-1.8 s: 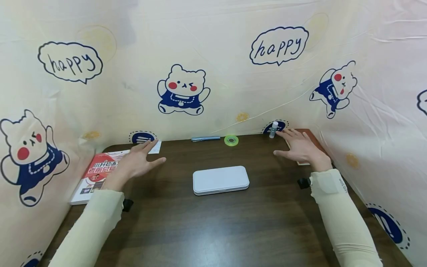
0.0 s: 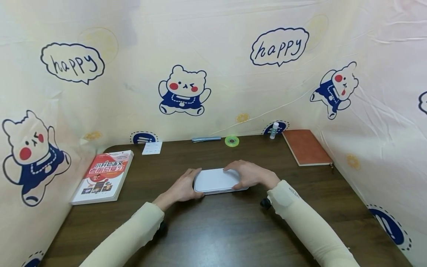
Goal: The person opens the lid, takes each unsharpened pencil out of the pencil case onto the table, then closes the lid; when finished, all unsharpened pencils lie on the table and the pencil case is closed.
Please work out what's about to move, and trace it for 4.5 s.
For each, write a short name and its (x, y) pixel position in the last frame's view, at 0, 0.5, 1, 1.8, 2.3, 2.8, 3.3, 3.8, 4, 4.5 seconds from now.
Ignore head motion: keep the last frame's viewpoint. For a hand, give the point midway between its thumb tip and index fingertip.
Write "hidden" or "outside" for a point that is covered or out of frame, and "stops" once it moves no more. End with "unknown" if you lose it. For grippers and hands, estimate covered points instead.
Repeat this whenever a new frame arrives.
white pencil case: (221, 181) (221, 179) (221, 177) (222, 177) (221, 176) (221, 176) (220, 174) (220, 170) stops
left hand: (196, 181) (196, 178) (197, 176) (196, 177) (195, 175) (192, 174) (194, 177) (194, 172) stops
right hand: (221, 179) (218, 179) (215, 179) (216, 178) (216, 175) (217, 167) (223, 155) (239, 149) (239, 154) (228, 173)

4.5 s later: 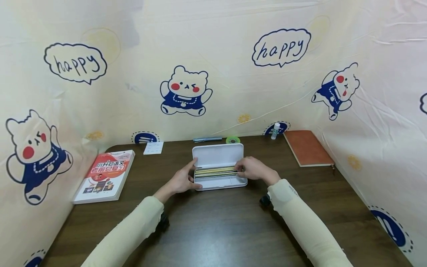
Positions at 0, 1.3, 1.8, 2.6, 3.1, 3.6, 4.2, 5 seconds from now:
yellow pencil: hidden (214, 172) (230, 168) (259, 165) stops
right hand: (229, 174) (227, 174) (241, 166) (271, 165) (270, 166) (265, 163) (242, 167) (224, 176)

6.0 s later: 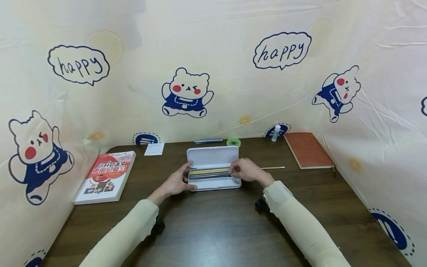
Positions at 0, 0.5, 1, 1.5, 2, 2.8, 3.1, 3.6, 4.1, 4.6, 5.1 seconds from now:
dark green pencil: (212, 174) (226, 172) (251, 165) (263, 170) stops
right hand: (225, 175) (239, 168) (261, 164) (275, 169) (274, 173) (254, 168) (241, 169) (228, 172) (226, 173) (224, 175) (224, 177)

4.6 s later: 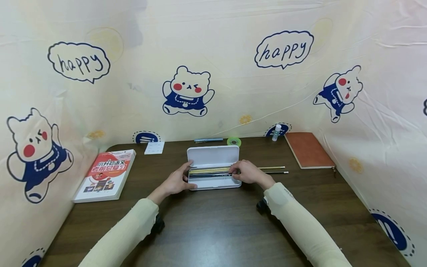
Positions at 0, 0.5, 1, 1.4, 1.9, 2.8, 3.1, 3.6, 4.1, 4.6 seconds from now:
black pencil: hidden hidden (213, 174) (226, 172) (254, 170) (265, 174) stops
right hand: (224, 175) (224, 177) (227, 174) (240, 170) (266, 170) (277, 174) (275, 173) (260, 168) (238, 170) (227, 176)

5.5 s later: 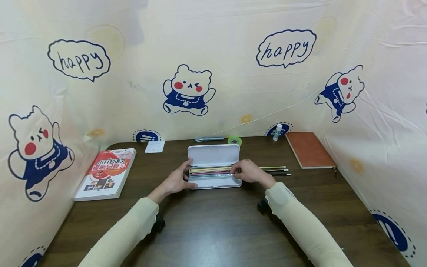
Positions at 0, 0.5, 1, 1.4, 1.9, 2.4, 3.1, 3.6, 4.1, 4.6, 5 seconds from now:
light blue pencil: (212, 174) (218, 172) (238, 171) (259, 172) (267, 177) stops
right hand: (226, 176) (231, 172) (252, 170) (271, 173) (280, 177) (278, 176) (252, 170) (232, 172) (225, 177) stops

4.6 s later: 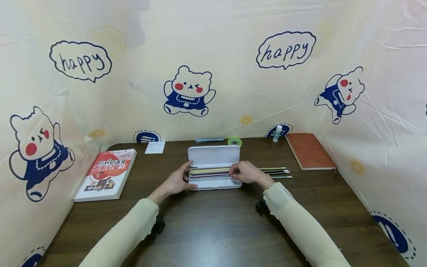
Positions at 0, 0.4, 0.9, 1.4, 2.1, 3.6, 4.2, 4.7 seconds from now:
dark gray pencil: hidden (213, 175) (219, 173) (239, 170) (266, 179) (271, 181) stops
right hand: (224, 177) (225, 177) (232, 172) (253, 170) (278, 179) (254, 171) (232, 172) (226, 173)

